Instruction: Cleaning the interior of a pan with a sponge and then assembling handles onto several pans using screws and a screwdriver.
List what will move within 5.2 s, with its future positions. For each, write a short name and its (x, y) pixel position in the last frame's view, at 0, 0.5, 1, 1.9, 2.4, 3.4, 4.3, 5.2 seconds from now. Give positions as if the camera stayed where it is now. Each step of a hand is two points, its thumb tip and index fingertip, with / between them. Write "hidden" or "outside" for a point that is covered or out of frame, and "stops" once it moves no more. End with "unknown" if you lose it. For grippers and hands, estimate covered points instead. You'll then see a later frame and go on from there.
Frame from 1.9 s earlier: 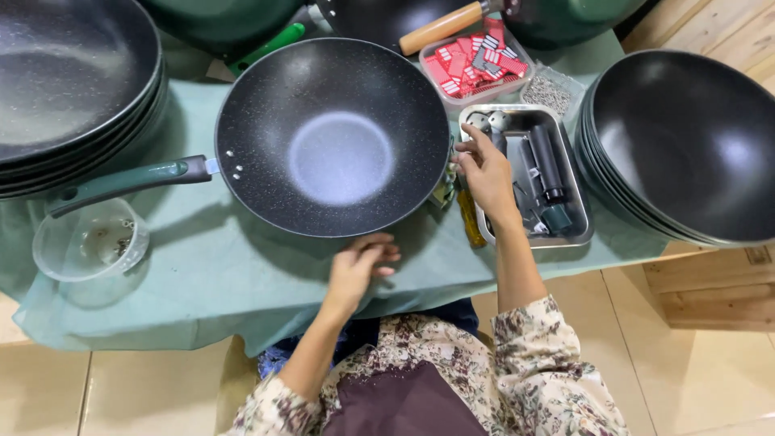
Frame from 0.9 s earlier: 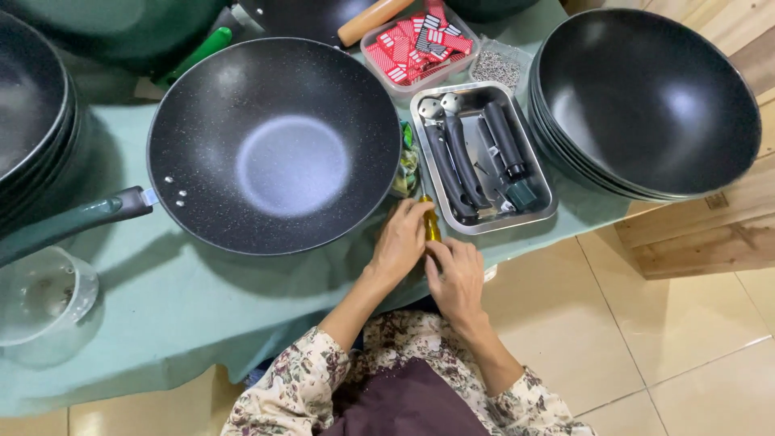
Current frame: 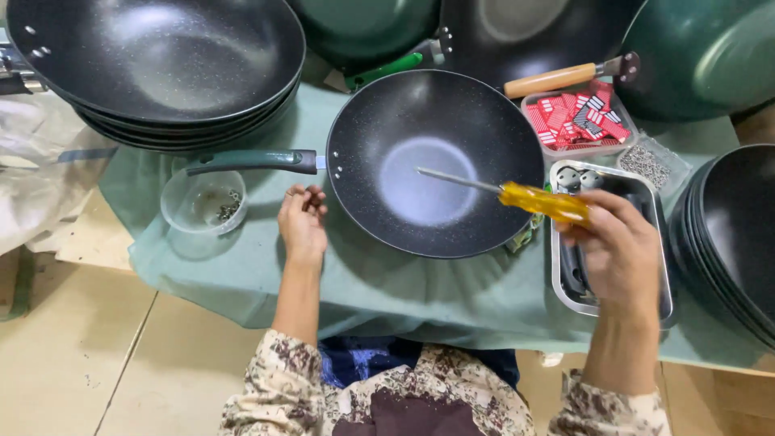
yellow-handled screwdriver: (513, 195) (415, 139) (408, 142) (406, 146) (406, 142) (406, 149) stops
left hand: (308, 196)/(301, 191) (322, 148)/(326, 142) (331, 161)/(327, 154) (332, 162)/(326, 159) (332, 164)/(325, 159) (334, 166)/(328, 155) stops
right hand: (591, 212)/(579, 198) (468, 127)/(459, 122) (460, 131)/(452, 125) (457, 135)/(451, 130) (457, 137)/(455, 122) (457, 138)/(454, 137) (458, 147)/(454, 149) (458, 144)/(455, 144)

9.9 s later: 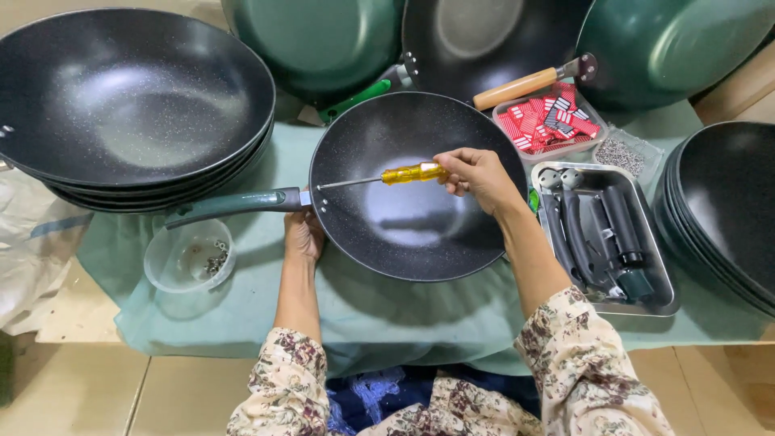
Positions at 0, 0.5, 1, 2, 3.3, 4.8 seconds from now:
yellow-handled screwdriver: (391, 177) (392, 179) (391, 177) (393, 181) (393, 180) (396, 196)
left hand: (313, 193)/(309, 186) (314, 194)/(311, 184) (313, 187)/(311, 180) (312, 192)/(308, 184) (314, 195)/(307, 186) (316, 208)/(312, 207)
right hand: (439, 159)/(437, 159) (439, 161)/(439, 164) (440, 166)/(438, 162) (441, 177)/(436, 170) (440, 173)/(438, 163) (446, 184)/(441, 180)

